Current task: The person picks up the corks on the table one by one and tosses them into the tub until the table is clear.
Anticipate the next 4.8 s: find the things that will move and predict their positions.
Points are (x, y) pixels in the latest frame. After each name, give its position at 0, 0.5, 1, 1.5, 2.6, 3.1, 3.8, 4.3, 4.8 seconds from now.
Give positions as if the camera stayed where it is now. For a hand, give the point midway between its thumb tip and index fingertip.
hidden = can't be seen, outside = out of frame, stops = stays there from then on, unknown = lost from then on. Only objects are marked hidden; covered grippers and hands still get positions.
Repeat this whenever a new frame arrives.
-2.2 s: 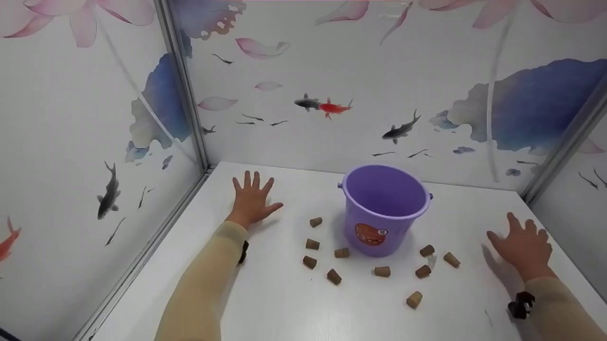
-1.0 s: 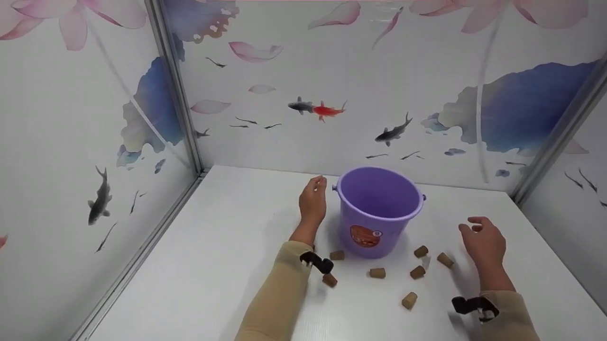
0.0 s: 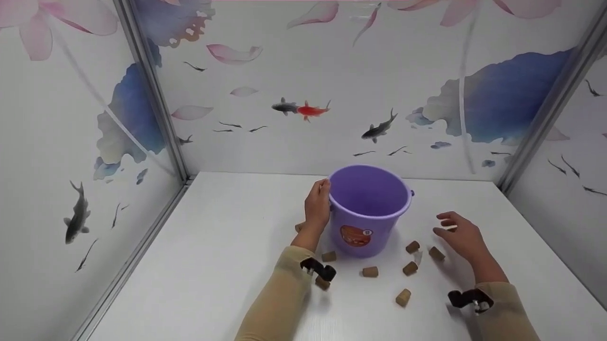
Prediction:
light brown cork: (436, 254) (436, 254) (436, 254) (436, 254) (435, 252) (435, 252) (435, 244) (437, 229) (441, 224)
right hand: (437, 224) (434, 233) (433, 243) (435, 249) (434, 253) (434, 252) (434, 242) (436, 230) (441, 225)

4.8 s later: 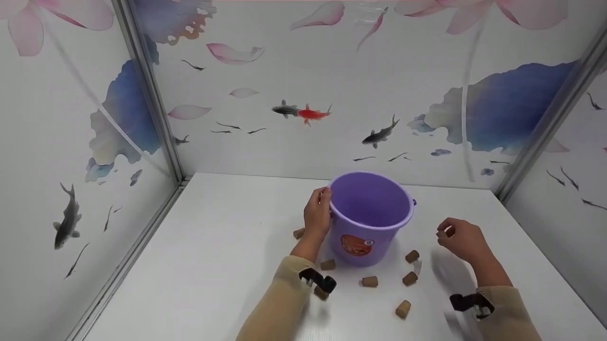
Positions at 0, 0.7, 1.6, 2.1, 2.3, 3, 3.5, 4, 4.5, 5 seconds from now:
light brown cork: (441, 234) (443, 220) (441, 205) (440, 199) (438, 197) (430, 195) (417, 191) (405, 190) (397, 179) (391, 173)
right hand: (441, 235) (443, 217) (443, 202) (442, 197) (440, 194) (431, 193) (419, 189) (406, 189) (400, 177) (394, 170)

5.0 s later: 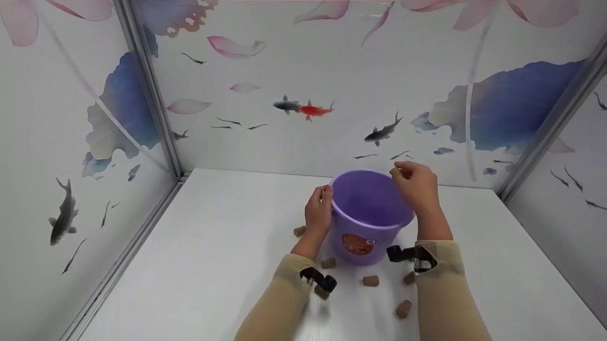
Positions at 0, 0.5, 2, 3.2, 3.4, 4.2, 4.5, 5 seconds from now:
right hand: (398, 169) (390, 171) (390, 177) (427, 190) (435, 194) (450, 205) (449, 214) (449, 219)

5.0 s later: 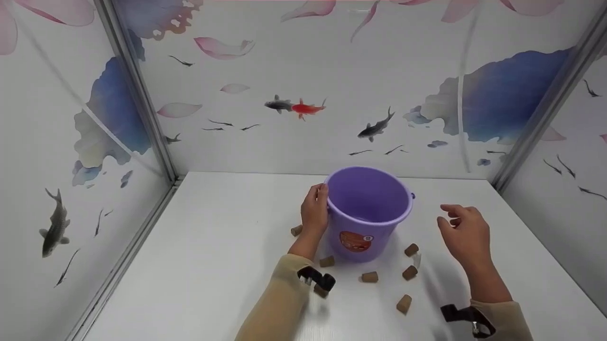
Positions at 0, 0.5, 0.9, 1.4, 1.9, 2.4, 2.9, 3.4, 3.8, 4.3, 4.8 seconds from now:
right hand: (444, 212) (438, 215) (425, 225) (418, 234) (414, 240) (410, 244) (408, 247) stops

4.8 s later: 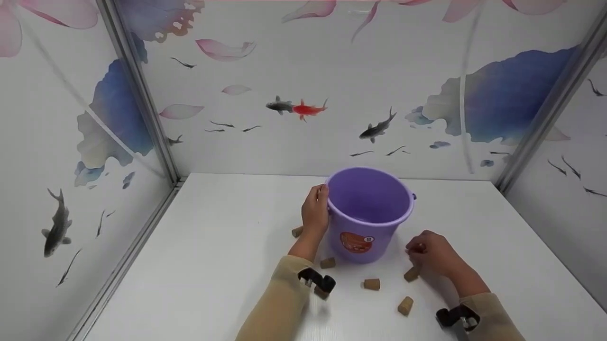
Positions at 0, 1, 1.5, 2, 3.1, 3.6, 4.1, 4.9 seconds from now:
dark brown cork: (412, 250) (420, 235) (425, 227) (429, 216) (435, 195) (430, 189) (415, 186) (403, 182)
right hand: (411, 252) (417, 236) (422, 228) (426, 216) (432, 194) (428, 189) (413, 186) (400, 183)

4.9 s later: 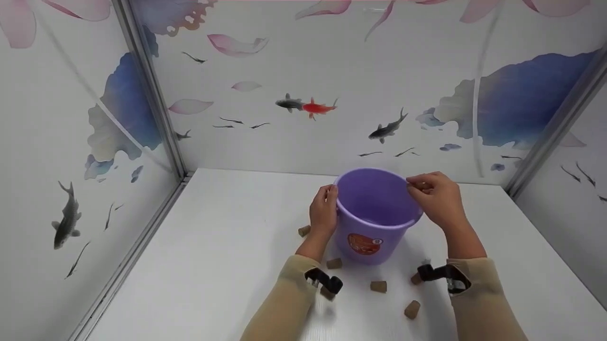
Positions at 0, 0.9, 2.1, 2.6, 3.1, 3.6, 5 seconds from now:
dark brown cork: (414, 185) (391, 182) hidden hidden hidden hidden hidden
right hand: (410, 185) (388, 182) (385, 189) (405, 192) (423, 201) (429, 214) (421, 248)

